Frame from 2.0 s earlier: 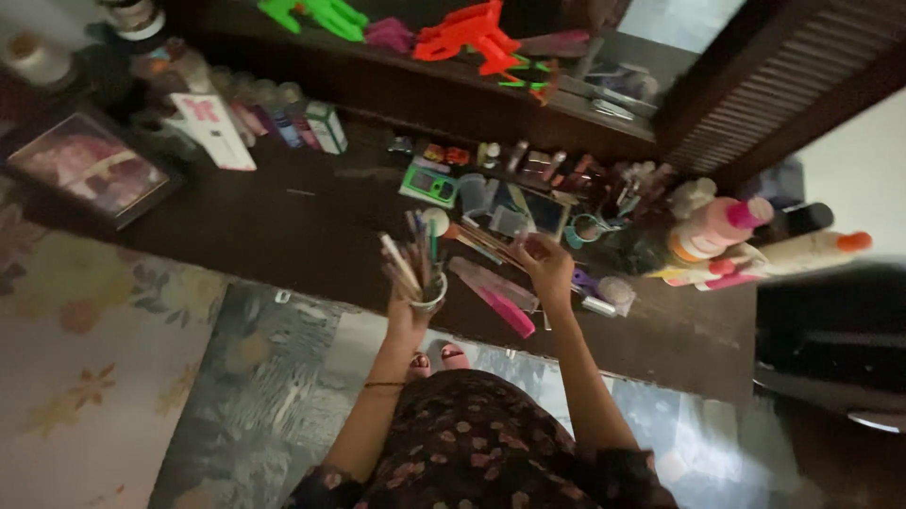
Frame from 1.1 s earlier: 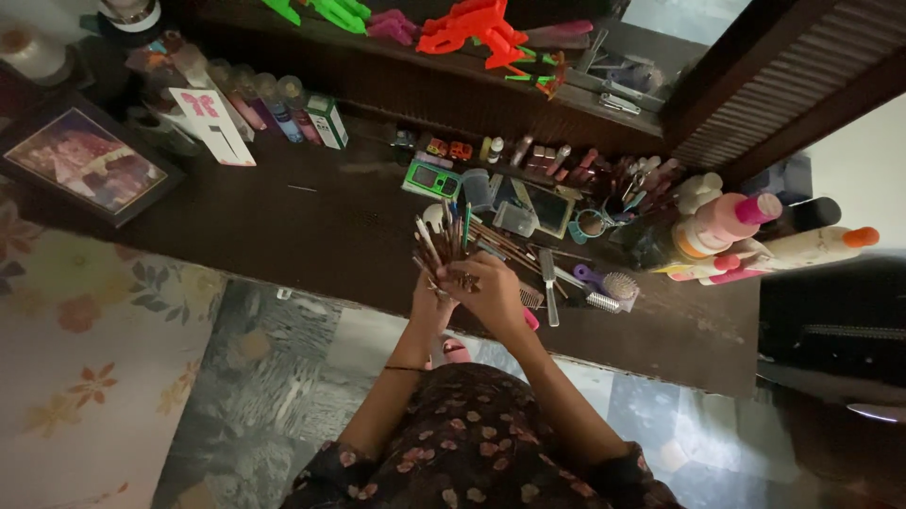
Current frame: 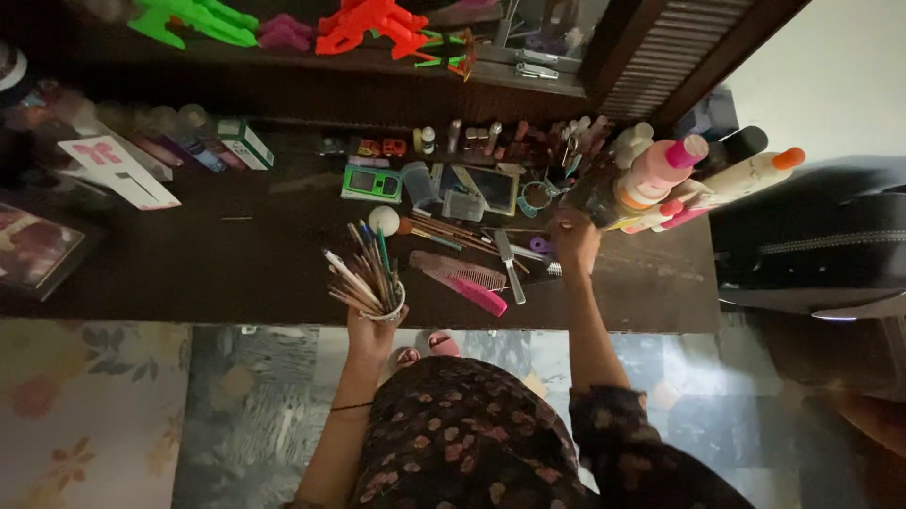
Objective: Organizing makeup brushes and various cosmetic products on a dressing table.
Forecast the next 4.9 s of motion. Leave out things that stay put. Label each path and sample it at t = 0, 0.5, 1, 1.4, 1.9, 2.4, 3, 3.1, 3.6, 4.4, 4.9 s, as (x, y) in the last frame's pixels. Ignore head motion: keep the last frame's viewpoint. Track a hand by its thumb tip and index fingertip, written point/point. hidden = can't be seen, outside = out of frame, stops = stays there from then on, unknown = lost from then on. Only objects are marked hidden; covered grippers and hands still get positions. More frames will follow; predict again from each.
white brush holder cup: (382, 305) (378, 307) (379, 303) (389, 292) (402, 283) (398, 283) (371, 296) (369, 295) (381, 286) (389, 288) (388, 293)
large powder brush with orange bristles: (429, 235) (429, 235) (424, 232) (468, 214) (395, 246) (388, 236) (359, 251) (360, 251) (370, 241) (378, 244) (380, 249)
left hand: (360, 288)/(376, 276) (359, 291)/(371, 279) (350, 291)/(366, 274) (367, 276)/(377, 262) (395, 266)/(395, 248) (373, 264)/(392, 249) (348, 283)/(358, 267) (342, 286)/(355, 269) (351, 275)/(365, 259) (359, 273)/(378, 258) (363, 280)/(378, 265)
right hand: (557, 217)/(559, 212) (531, 227)/(537, 218) (435, 240)/(437, 226) (464, 241)/(471, 234) (411, 270)/(416, 254) (402, 269)/(424, 250) (435, 244)/(442, 238) (427, 241)/(429, 233) (438, 221)/(439, 226) (447, 235)/(444, 223) (440, 232)/(444, 230)

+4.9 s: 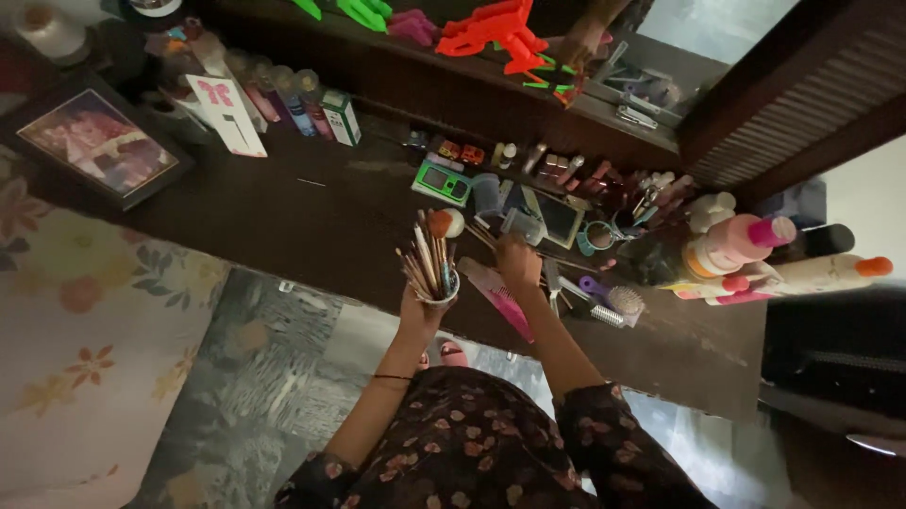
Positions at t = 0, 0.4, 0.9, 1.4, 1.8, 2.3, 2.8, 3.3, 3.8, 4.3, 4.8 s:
large powder brush with orange bristles: (442, 246) (437, 243) (454, 242) (436, 242) (434, 247) (446, 245) (465, 245) (434, 244) (442, 243) (458, 241) (462, 242)
slim rose-gold makeup brush: hidden hidden hidden (490, 240) (502, 228) (500, 233) (447, 253) hidden hidden hidden hidden
left hand: (418, 271)/(435, 260) (413, 270)/(432, 258) (425, 265)/(444, 255) (414, 269)/(430, 260) (407, 272)/(427, 257) (422, 271)/(436, 263) (438, 268)/(450, 263) (406, 269)/(424, 258) (410, 267)/(431, 258) (429, 266)/(442, 256) (424, 268)/(446, 262)
right hand: (500, 245)/(504, 243) (508, 242)/(514, 235) (448, 296)/(448, 283) (509, 248)/(511, 238) (481, 245)/(491, 234) (479, 265)/(484, 263) (442, 301)/(449, 286) (520, 268)/(525, 260) (513, 268)/(516, 264) (449, 282)/(451, 267) (484, 233)/(476, 222)

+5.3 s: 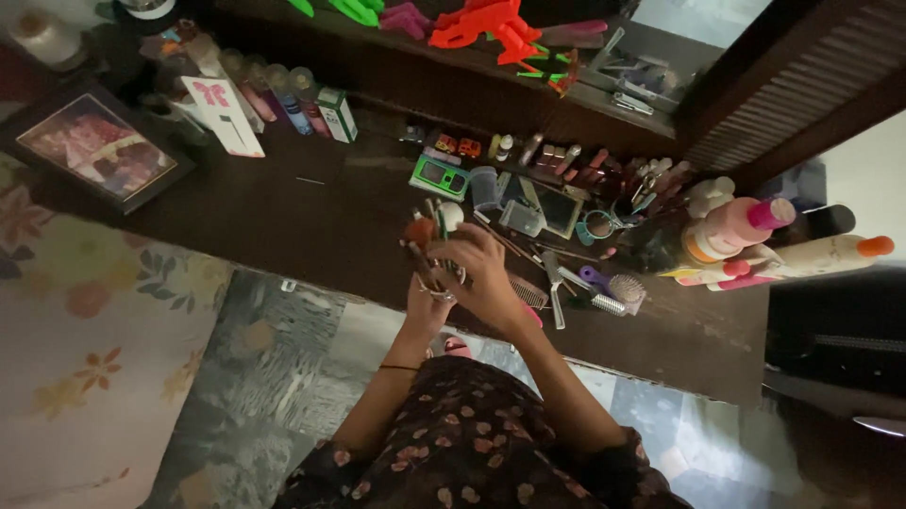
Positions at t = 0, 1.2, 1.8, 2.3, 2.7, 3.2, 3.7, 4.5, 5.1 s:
large powder brush with orange bristles: (423, 243) (419, 252) (432, 246) (437, 250) (447, 251) (424, 254) (432, 253) (440, 249) (428, 251)
slim rose-gold makeup brush: (507, 240) (514, 236) (438, 266) hidden hidden hidden hidden hidden hidden
left hand: (430, 263)/(439, 251) (410, 263)/(431, 256) (438, 272)/(441, 255) (425, 268)/(440, 249) (445, 281)/(458, 279) (419, 270)/(432, 259) (416, 269)/(432, 257) (430, 265)/(447, 255) (422, 269)/(440, 261)
right hand: (438, 272)/(436, 252) (512, 257)/(508, 249) (438, 293)/(446, 271) (433, 293)/(438, 280) (434, 293)/(435, 278) (506, 261)/(513, 253) (513, 256)/(513, 245) (494, 260)/(494, 249) (485, 250)/(504, 245)

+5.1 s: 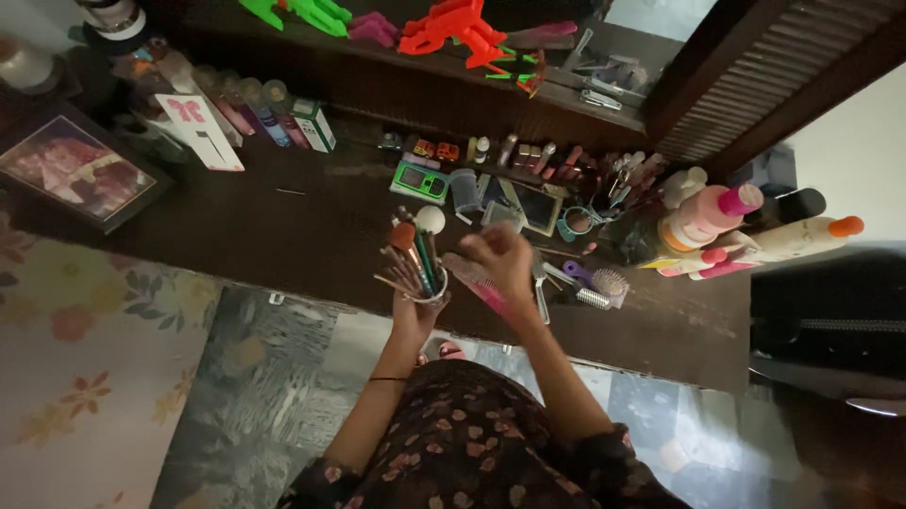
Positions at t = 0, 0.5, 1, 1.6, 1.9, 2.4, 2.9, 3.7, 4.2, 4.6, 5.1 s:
white brush holder cup: (426, 287) (418, 289) (430, 288) (431, 284) (426, 285) (428, 284) (442, 290) (440, 290) (439, 289) (472, 282) (473, 284)
large powder brush with orange bristles: (409, 253) (400, 257) (417, 251) (423, 249) (410, 249) (413, 247) (435, 252) (425, 251) (424, 252) (466, 243) (469, 246)
dark cosmetic pencil with white cap: hidden (480, 240) (452, 242) (450, 251) (437, 247) (441, 245) hidden hidden hidden hidden hidden
dark cosmetic pencil with white cap: hidden hidden hidden hidden hidden (543, 230) (465, 246) (456, 249) (456, 249) (498, 241) (500, 245)
left hand: (404, 271)/(422, 262) (400, 271)/(416, 261) (408, 269)/(429, 257) (413, 269)/(431, 259) (406, 270)/(421, 262) (406, 268)/(422, 260) (424, 268)/(439, 257) (422, 269)/(438, 264) (423, 270)/(440, 265) (453, 260)/(469, 253) (451, 260)/(469, 248)
right hand: (462, 247)/(480, 241) (496, 256)/(497, 249) (453, 264)/(461, 250) (452, 272)/(459, 258) (529, 237)/(527, 227) (549, 235)/(548, 222) (456, 277)/(465, 266) (540, 286)/(558, 272) (532, 264)/(537, 254) (544, 259)/(548, 245) (563, 257)/(566, 253)

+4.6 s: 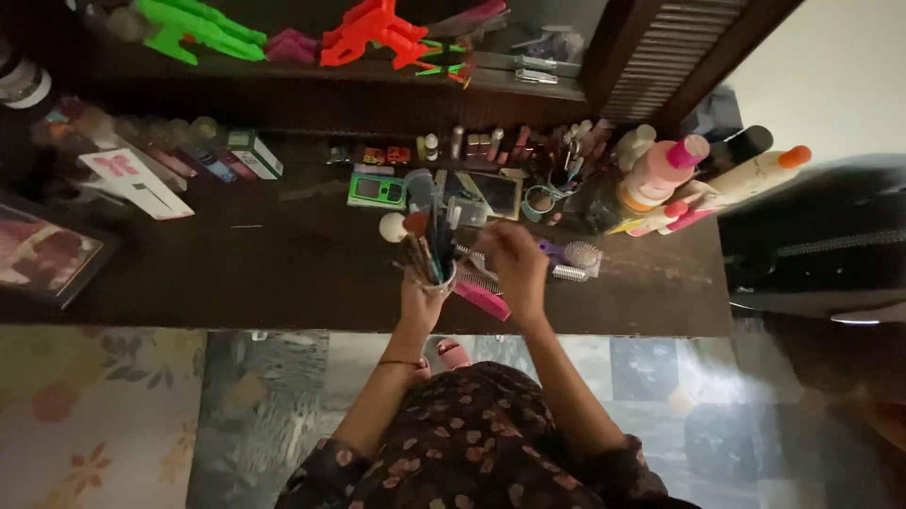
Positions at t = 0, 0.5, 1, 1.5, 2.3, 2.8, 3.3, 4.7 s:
white brush holder cup: (436, 277) (435, 279) (440, 280) (454, 284) (443, 283) (436, 280) (442, 275) (554, 219)
large powder brush with orange bristles: (422, 240) (425, 243) (430, 243) (449, 237) (438, 243) (434, 238) (444, 239) (573, 197)
dark cosmetic pencil with white cap: (453, 232) (455, 236) (458, 235) (478, 230) (465, 239) (464, 233) (474, 234) hidden
thin dark makeup brush: (507, 234) (507, 234) (506, 228) (466, 248) hidden hidden hidden hidden
left hand: (413, 259)/(427, 250) (410, 260)/(425, 245) (418, 260)/(446, 256) (438, 262)/(455, 257) (416, 260)/(438, 249) (422, 259)/(439, 252) (463, 266)/(462, 253) (578, 221)/(563, 177)
right hand: (491, 243)/(492, 228) (515, 236)/(518, 231) (517, 223)/(516, 216) (470, 271)/(472, 256) (555, 210)/(554, 203) (457, 274)/(473, 256) (460, 284)/(477, 270) (567, 222)/(578, 206)

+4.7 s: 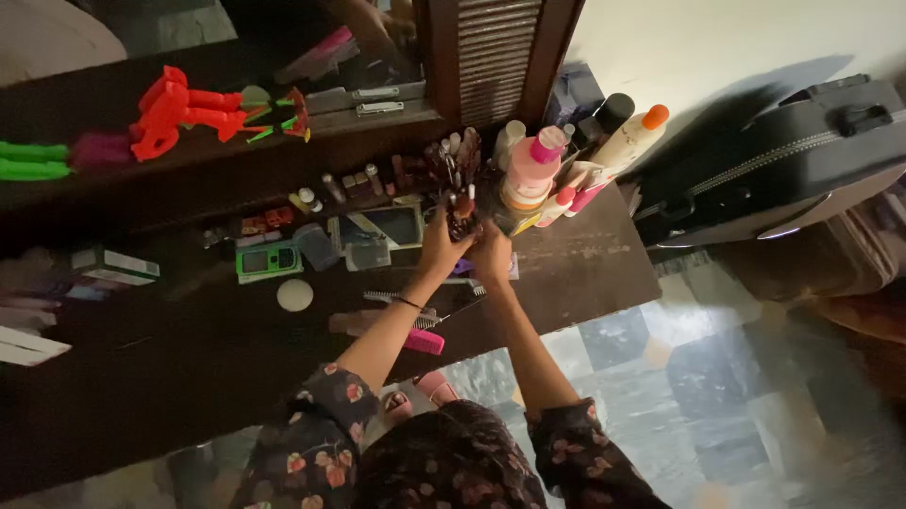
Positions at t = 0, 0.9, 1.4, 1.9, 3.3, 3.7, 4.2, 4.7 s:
white brush holder cup: (462, 232) (470, 238) (473, 233) (475, 231) (487, 232) stops
large powder brush with orange bristles: (463, 211) (479, 213) (485, 208) (483, 208) (496, 206) stops
gray folding comb: (389, 298) (389, 298) (389, 298) (389, 298) (452, 294) (541, 224) (527, 231) hidden
left hand: (479, 231)/(451, 193) (480, 242)/(461, 205) (479, 238)/(461, 201) (477, 233)/(456, 192) (449, 320)/(448, 299) (475, 237)/(478, 237) (477, 237)/(477, 235) (450, 241)/(448, 232)
right hand: (470, 233)/(476, 215) (483, 238)/(490, 232) (499, 252)/(505, 236) (510, 274)/(518, 258) (450, 302)/(463, 282) (529, 230)/(539, 213) (511, 229)/(525, 209) (511, 248)/(533, 230)

